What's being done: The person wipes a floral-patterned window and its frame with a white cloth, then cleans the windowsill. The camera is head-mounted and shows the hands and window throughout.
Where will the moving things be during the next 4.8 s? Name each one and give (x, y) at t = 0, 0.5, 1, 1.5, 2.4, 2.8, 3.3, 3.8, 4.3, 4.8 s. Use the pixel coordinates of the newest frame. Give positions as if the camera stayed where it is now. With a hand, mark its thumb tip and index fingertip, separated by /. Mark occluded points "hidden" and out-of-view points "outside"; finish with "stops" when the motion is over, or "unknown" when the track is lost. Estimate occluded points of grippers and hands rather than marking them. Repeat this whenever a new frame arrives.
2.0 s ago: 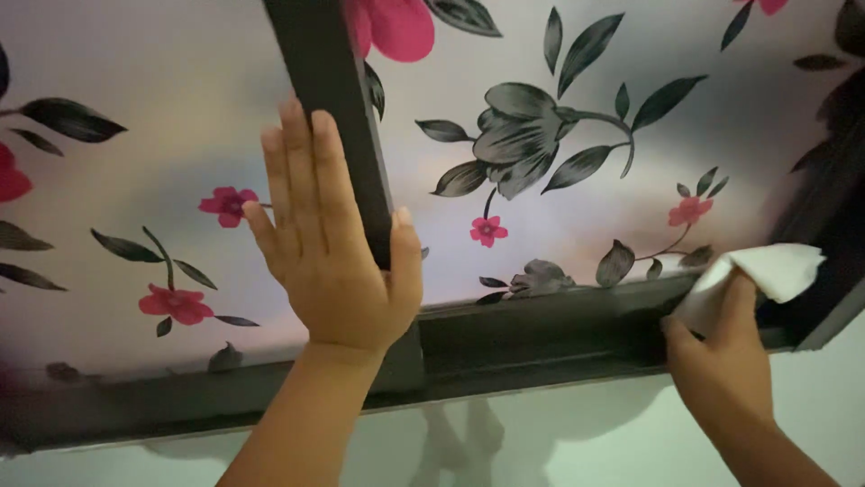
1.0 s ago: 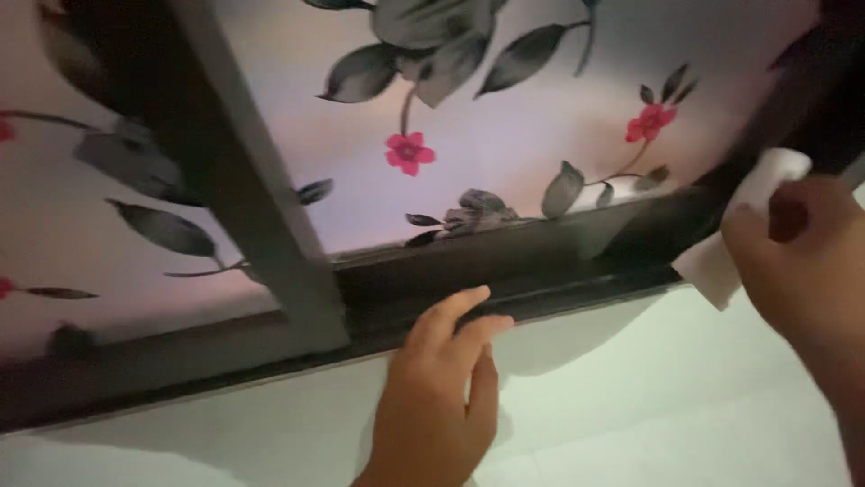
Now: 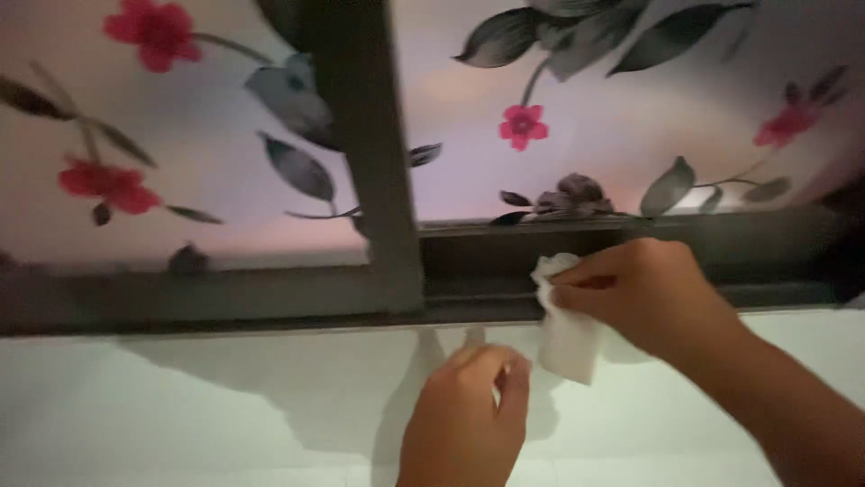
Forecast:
white cloth: (566, 322) (565, 288) (802, 287) (736, 280) (549, 293) (745, 301) (799, 298) (594, 301) (531, 301) (668, 300)
left hand: (521, 373)/(525, 372) (616, 392)/(586, 308) (807, 371)/(796, 296) (732, 325)/(707, 291) (514, 309)/(533, 287) (699, 310)/(710, 298) (726, 311)/(741, 308) (536, 318)/(558, 303) (480, 328)/(498, 304) (604, 320)/(626, 304)
right hand: (566, 302)/(565, 283) (588, 282)/(607, 296) (860, 287)/(849, 287) (765, 291)/(763, 290) (583, 299)/(585, 281) (794, 315)/(771, 293) (861, 312)/(842, 285) (647, 319)/(632, 292) (575, 304)/(568, 300) (723, 306)/(706, 301)

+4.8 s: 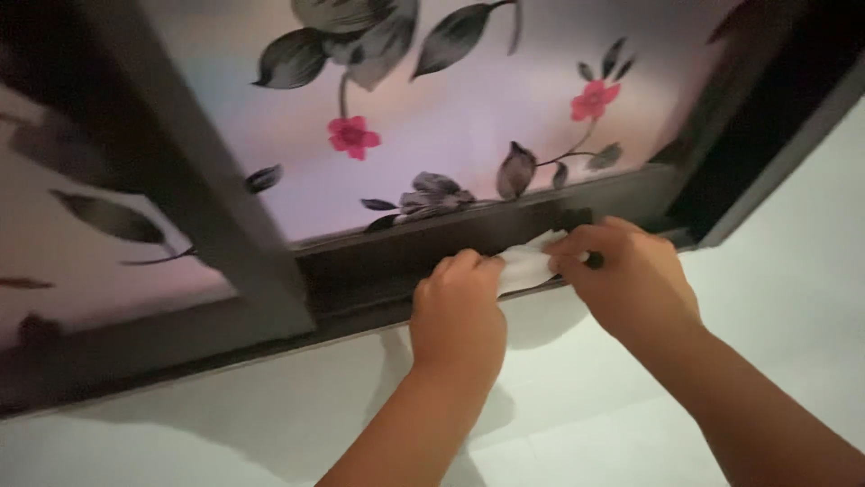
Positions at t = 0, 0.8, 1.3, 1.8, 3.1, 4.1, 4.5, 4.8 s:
white cloth: (527, 265) (644, 240) (661, 227) (531, 258) (640, 246) (409, 289) (502, 274) (618, 258)
left hand: (479, 295)/(497, 276) (590, 269)/(599, 265) (613, 242)/(609, 251) (487, 291)/(491, 277) (606, 259)/(604, 261) (385, 313)/(390, 307) (479, 297)/(486, 286) (589, 273)/(591, 271)
right hand: (567, 261)/(557, 259) (687, 248)/(675, 230) (693, 276)/(695, 219) (574, 255)/(559, 251) (677, 242)/(666, 237) (437, 283)/(438, 290) (531, 273)/(522, 278) (648, 260)/(642, 259)

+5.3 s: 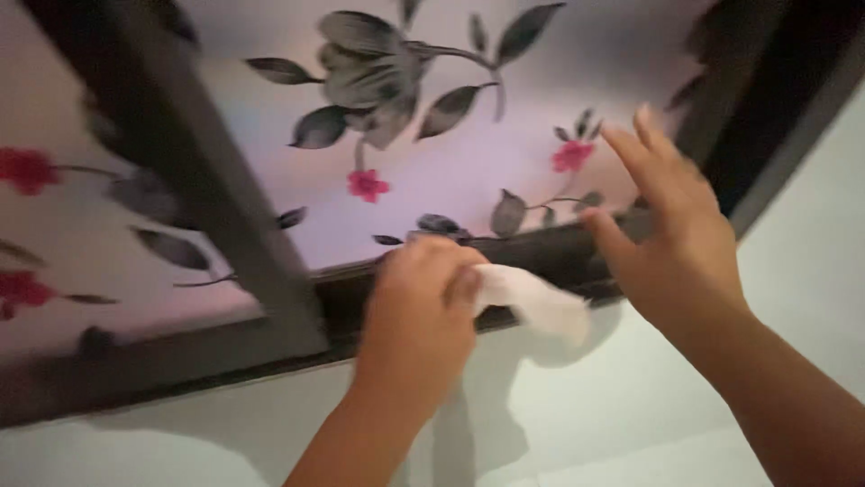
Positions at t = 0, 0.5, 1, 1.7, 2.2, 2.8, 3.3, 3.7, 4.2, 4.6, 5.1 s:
white cloth: (527, 298) (327, 236) (355, 235) (310, 207) (302, 198) (316, 185) (328, 198) (346, 172) (375, 154) (383, 152) (373, 164)
floral sliding window pane: (453, 129) (455, 85) (458, 63) (462, 49) (455, 41) (456, 29) (450, 7) outside (463, 1) outside outside
left hand: (473, 281)/(483, 272) (260, 233)/(272, 215) (293, 222)/(299, 203) (229, 194)/(244, 177) (216, 186)/(228, 172) (234, 150)/(242, 133) (250, 132)/(258, 124) (260, 109)/(279, 100) (284, 125)/(298, 90) (310, 172)/(319, 88) (284, 128)/(313, 78)
right hand: (591, 227)/(609, 136) (515, 224)/(540, 93) (497, 226)/(521, 94) (501, 228)/(527, 96) (497, 229)/(522, 95) (497, 229)/(522, 92) (494, 227)/(523, 91) (503, 225)/(524, 92) (497, 225)/(519, 93) (488, 223)/(506, 94) (485, 225)/(501, 97)

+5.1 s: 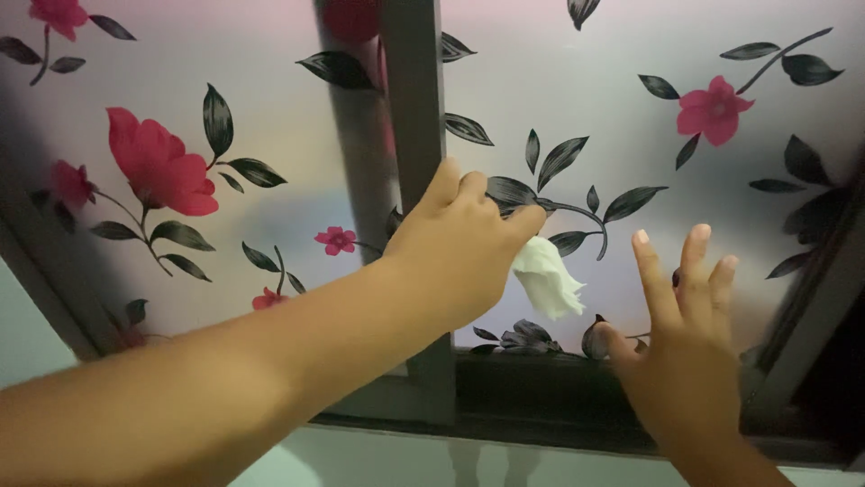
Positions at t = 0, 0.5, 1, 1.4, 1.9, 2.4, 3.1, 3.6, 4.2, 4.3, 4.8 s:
white cloth: (546, 276) (527, 304) (523, 314) (532, 316) (507, 356) (482, 351) (476, 357) (463, 362) (456, 365) stops
floral sliding window pane: (601, 176) (589, 186) (601, 183) (595, 184) (545, 190) (513, 188) (478, 180) stops
left hand: (495, 245)/(518, 219) (481, 262)/(507, 228) (483, 259)/(509, 243) (488, 261)/(512, 243) (465, 314)/(474, 298) (420, 306)/(425, 311) (431, 324)/(428, 334) (425, 329)/(423, 326) (419, 324)/(420, 328) stops
right hand: (613, 337)/(642, 246) (804, 292)/(862, 268) (808, 294)/(797, 293) (713, 342)/(756, 296) (730, 362)/(731, 314) (684, 334)/(700, 292) (610, 319)/(656, 259) (560, 328)/(596, 250) (518, 342)/(569, 258) (517, 343)/(563, 259) (486, 349)/(525, 260)

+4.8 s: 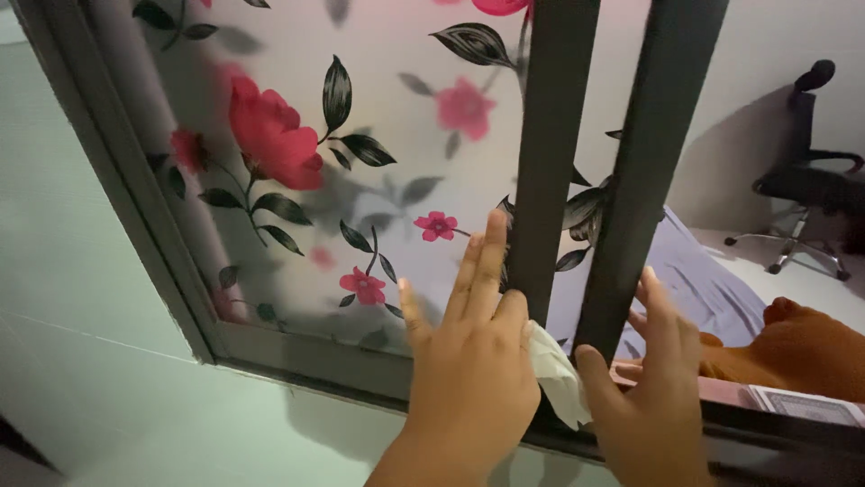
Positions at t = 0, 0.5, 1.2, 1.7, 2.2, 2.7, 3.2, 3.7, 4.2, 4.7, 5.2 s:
white cloth: (557, 376) (545, 376) (550, 392) (678, 437) outside outside (771, 416) (729, 435) (805, 470) (709, 453) (603, 442)
floral sliding window pane: (601, 176) (594, 185) (593, 190) (583, 223) stops
left hand: (520, 331)/(520, 337) (519, 332)/(522, 344) (523, 341)/(522, 346) (637, 407)/(631, 395) outside (834, 423)/(828, 411) (767, 376)/(764, 367) (693, 421)/(723, 405) (779, 458)/(788, 446) (676, 449)/(691, 431) (578, 438)/(584, 435)
right hand: (585, 363)/(641, 272) (568, 366)/(609, 273) (563, 376)/(593, 277) (676, 470)/(654, 426) outside outside (831, 441)/(809, 424) (784, 484)/(754, 451) (836, 480)/(804, 452) (737, 447)/(716, 432) (618, 432)/(607, 426)

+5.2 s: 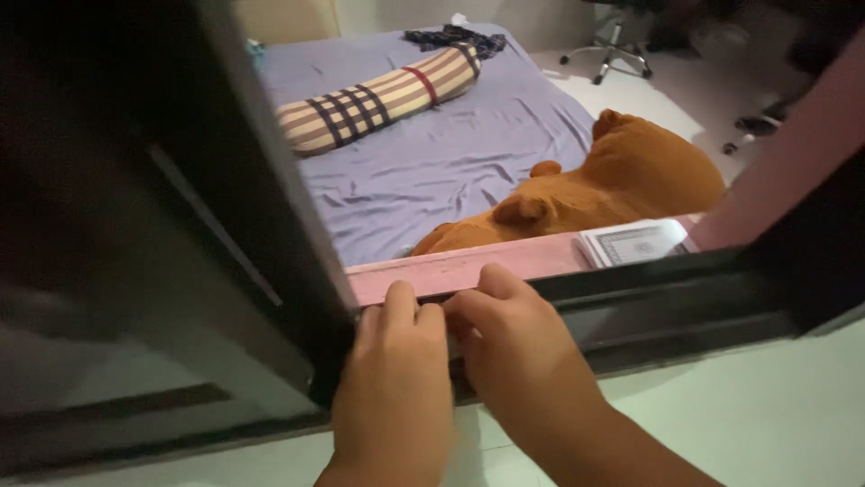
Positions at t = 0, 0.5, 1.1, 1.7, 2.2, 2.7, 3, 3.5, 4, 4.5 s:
white cloth: (453, 346) (605, 315) (572, 311) (439, 339) (642, 309) (631, 308) (544, 323) (448, 340) (618, 321) (599, 310)
left hand: (428, 348)/(434, 342) (580, 312)/(583, 313) (541, 311)/(553, 306) (418, 336)/(433, 322) (609, 318)/(617, 309) (602, 310)/(614, 297) (514, 324)/(529, 308) (421, 340)/(444, 327) (584, 322)/(607, 310) (571, 310)/(585, 304)
right hand: (464, 334)/(451, 332) (621, 302)/(610, 294) (592, 302)/(580, 293) (464, 320)/(452, 321) (657, 303)/(643, 289) (654, 297)/(634, 286) (564, 309)/(552, 300) (473, 326)/(465, 320) (645, 313)/(635, 300) (629, 307)/(617, 295)

